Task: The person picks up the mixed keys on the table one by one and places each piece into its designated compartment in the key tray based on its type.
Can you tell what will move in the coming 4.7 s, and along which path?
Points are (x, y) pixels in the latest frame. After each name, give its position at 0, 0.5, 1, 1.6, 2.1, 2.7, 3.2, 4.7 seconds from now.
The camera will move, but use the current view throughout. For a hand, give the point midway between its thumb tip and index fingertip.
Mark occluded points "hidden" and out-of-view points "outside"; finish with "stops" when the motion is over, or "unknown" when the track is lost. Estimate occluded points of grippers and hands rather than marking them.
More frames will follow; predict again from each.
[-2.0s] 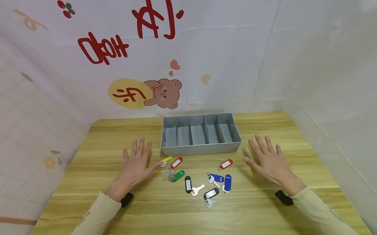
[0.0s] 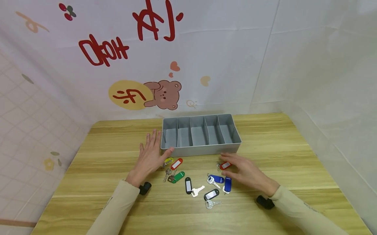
key with red tag: (224, 166) (224, 166) (223, 168) (226, 170) (229, 171) (236, 158) (241, 145) (229, 137)
right hand: (222, 166) (220, 169) (220, 172) (224, 171) (231, 166) (239, 154) (244, 140) (230, 132)

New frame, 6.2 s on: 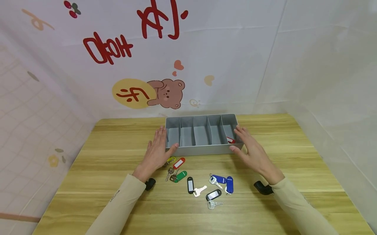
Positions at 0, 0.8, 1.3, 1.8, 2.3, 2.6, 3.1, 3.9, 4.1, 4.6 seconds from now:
key with blue tag: (229, 185) (229, 185) (229, 185) (230, 188) (230, 189) (230, 190) (228, 190) (231, 182) (231, 180) (227, 165)
right hand: (234, 139) (229, 164) (228, 182) (228, 191) (228, 195) (228, 195) (229, 196) (232, 182) (231, 177) (231, 162)

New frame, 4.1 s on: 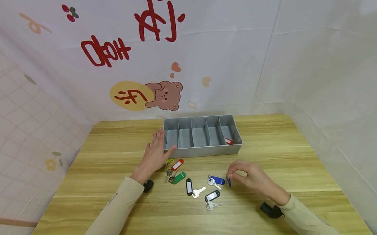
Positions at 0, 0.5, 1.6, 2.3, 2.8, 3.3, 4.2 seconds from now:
key with blue tag: (229, 181) (225, 165) (221, 138) (217, 134) (217, 136) (215, 138) (215, 138)
right hand: (230, 178) (229, 163) (223, 132) (218, 129) (217, 130) (215, 127) (213, 154)

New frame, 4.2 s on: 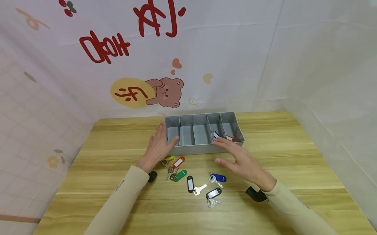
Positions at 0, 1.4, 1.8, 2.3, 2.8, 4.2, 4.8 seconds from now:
key with black tag: (214, 197) (213, 198) (212, 198) (212, 202) (213, 194) (214, 147) (211, 135)
right hand: (215, 153) (205, 203) (207, 205) (209, 203) (208, 192) (215, 143) (211, 129)

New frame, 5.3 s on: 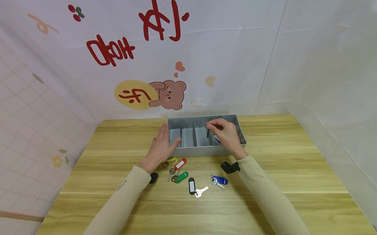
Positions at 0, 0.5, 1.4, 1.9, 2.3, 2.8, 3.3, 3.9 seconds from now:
right hand: (208, 126) (205, 126) (202, 126) (207, 132) (217, 150) (219, 163) (215, 173) (213, 176)

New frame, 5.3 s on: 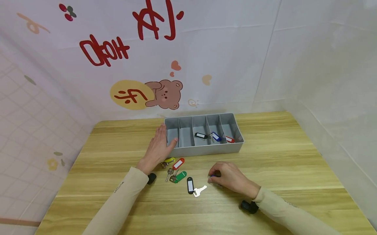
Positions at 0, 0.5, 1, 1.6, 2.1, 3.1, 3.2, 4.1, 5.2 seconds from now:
key with blue tag: (213, 177) (213, 182) (217, 181) (214, 174) (215, 165) (220, 144) (220, 142) (220, 135) (217, 141)
right hand: (210, 180) (211, 178) (213, 175) (218, 171) (220, 163) (226, 141) (227, 138) (222, 129) (223, 128)

